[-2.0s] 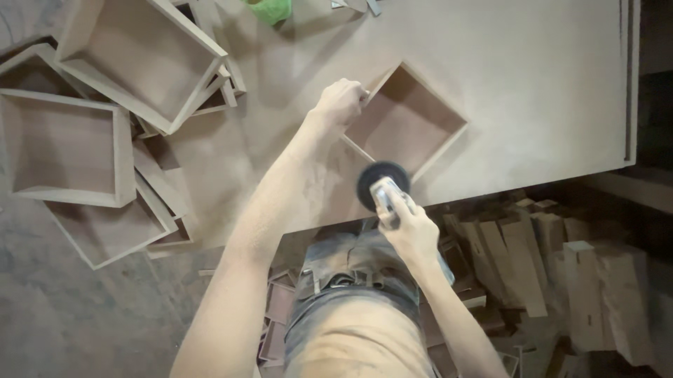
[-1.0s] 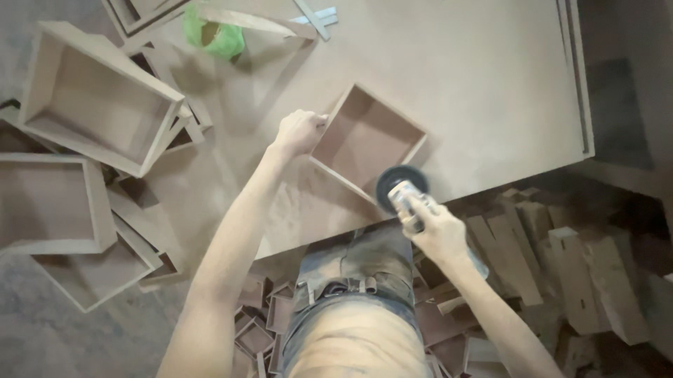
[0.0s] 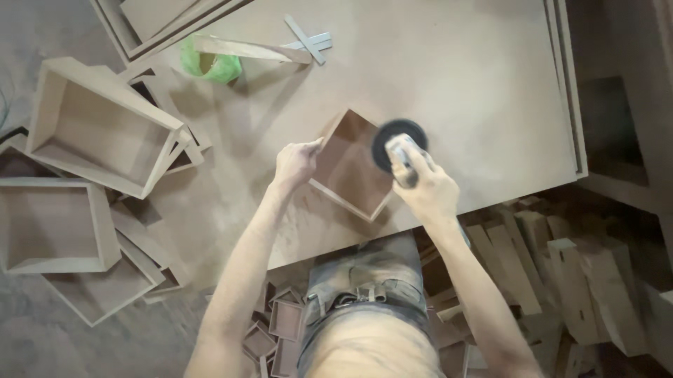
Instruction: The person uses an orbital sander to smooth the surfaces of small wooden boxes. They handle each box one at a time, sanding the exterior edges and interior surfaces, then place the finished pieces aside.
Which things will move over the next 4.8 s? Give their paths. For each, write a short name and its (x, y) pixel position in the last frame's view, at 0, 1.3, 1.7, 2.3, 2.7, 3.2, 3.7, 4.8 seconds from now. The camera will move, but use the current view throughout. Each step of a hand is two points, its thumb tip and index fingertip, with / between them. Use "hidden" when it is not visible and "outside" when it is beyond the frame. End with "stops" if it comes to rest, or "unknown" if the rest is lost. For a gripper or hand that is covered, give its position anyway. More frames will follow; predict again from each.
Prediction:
handheld sander with black disc: (403, 156) (492, 263) (405, 204) (339, 146) (423, 141) (469, 241) (390, 158) (411, 239)
square wooden box: (357, 164) (375, 152) (377, 160) (382, 157) (377, 156) (390, 170) (395, 186) (393, 161)
left hand: (315, 151)/(324, 141) (363, 195)/(371, 189) (346, 193)/(336, 199) (344, 194)/(341, 203) (344, 194)/(340, 204) (372, 217)/(372, 213) (337, 182)/(341, 170) (338, 165)/(337, 156)
right hand: (396, 180)/(406, 144) (469, 275)/(513, 253) (398, 224)/(414, 187) (343, 170)/(339, 136) (412, 165)/(431, 124) (447, 251)/(485, 230) (378, 184)/(394, 148) (401, 259)/(419, 232)

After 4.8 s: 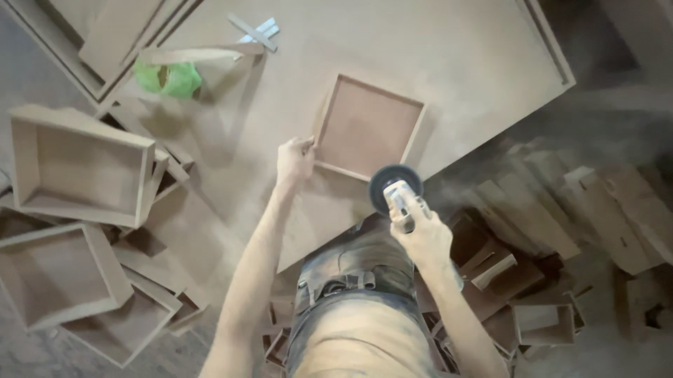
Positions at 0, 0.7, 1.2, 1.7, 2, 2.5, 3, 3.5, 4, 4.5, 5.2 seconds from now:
handheld sander with black disc: (400, 201) (336, 182) (403, 201) (476, 124) (514, 139) (557, 122) (550, 120) (440, 106) (434, 155) (431, 147) (391, 163)
square wooden box: (368, 128) (370, 122) (369, 124) (368, 130) (360, 142) outside hidden hidden hidden hidden hidden
shallow wooden box: (59, 276) (59, 276) (59, 276) (59, 276) (59, 276) (59, 276) (59, 276) (59, 276) (84, 257) (178, 290) (300, 174)
left hand: (314, 147)/(312, 138) (315, 127)/(315, 125) (313, 129)/(317, 129) (324, 136)/(317, 137) (325, 152)/(322, 156) outside (407, 94)/(405, 94) (177, 220)/(163, 222) (156, 220)/(140, 223) (253, 218)/(227, 208) (326, 164)/(304, 147)
right hand: (394, 223)/(405, 191) (342, 209)/(335, 176) (402, 226)/(408, 194) (459, 145)/(487, 103) (489, 156)/(536, 119) (526, 139)/(587, 111) (521, 144)/(589, 112) (448, 137)/(487, 80) (414, 172)/(436, 114) (418, 172)/(449, 116) (385, 192)/(405, 138)

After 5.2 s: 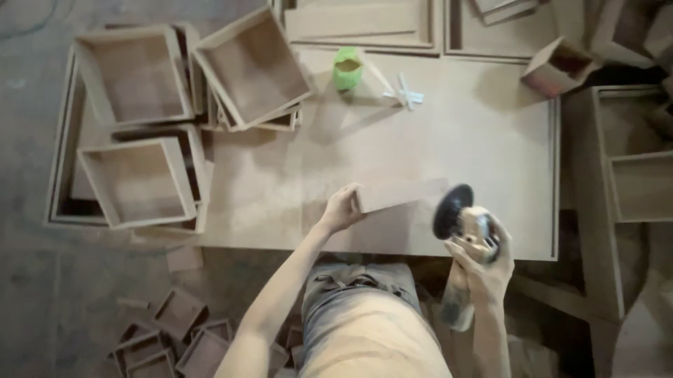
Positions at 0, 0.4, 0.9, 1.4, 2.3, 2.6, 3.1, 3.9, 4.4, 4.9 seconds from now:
handheld sander with black disc: (469, 229) (376, 211) (397, 203) (427, 197) (384, 205) (456, 200) (454, 203) (495, 247) (394, 211) (443, 200)
left hand: (366, 209)/(364, 186) (364, 203)/(365, 187) (365, 208)/(359, 193) (361, 204)/(357, 192) (357, 203)/(360, 192) (364, 208)/(359, 198) (362, 208)/(359, 198) (360, 212)/(369, 171) (365, 197)/(365, 184) (369, 200)/(364, 188)
right hand: (451, 246)/(489, 218) (379, 237)/(379, 192) (396, 225)/(402, 184) (417, 219)/(431, 179) (386, 230)/(385, 189) (445, 220)/(468, 185) (448, 215)/(462, 184) (474, 258)/(517, 242) (387, 235)/(404, 190) (430, 221)/(458, 184)

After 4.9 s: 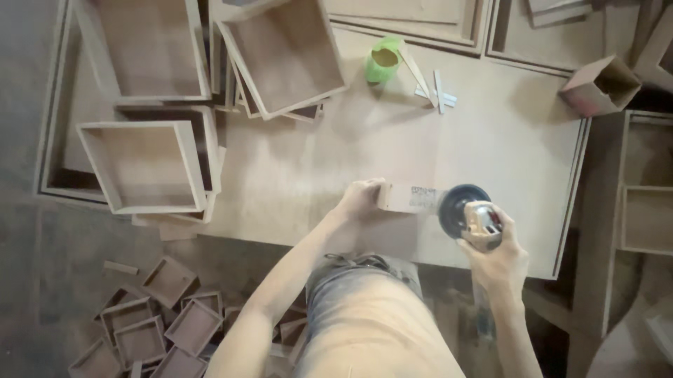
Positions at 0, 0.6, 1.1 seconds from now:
handheld sander with black disc: (476, 220) (429, 211) (435, 212)
right hand: (459, 240)/(495, 206) (428, 229)/(439, 193) (426, 237)/(448, 199)

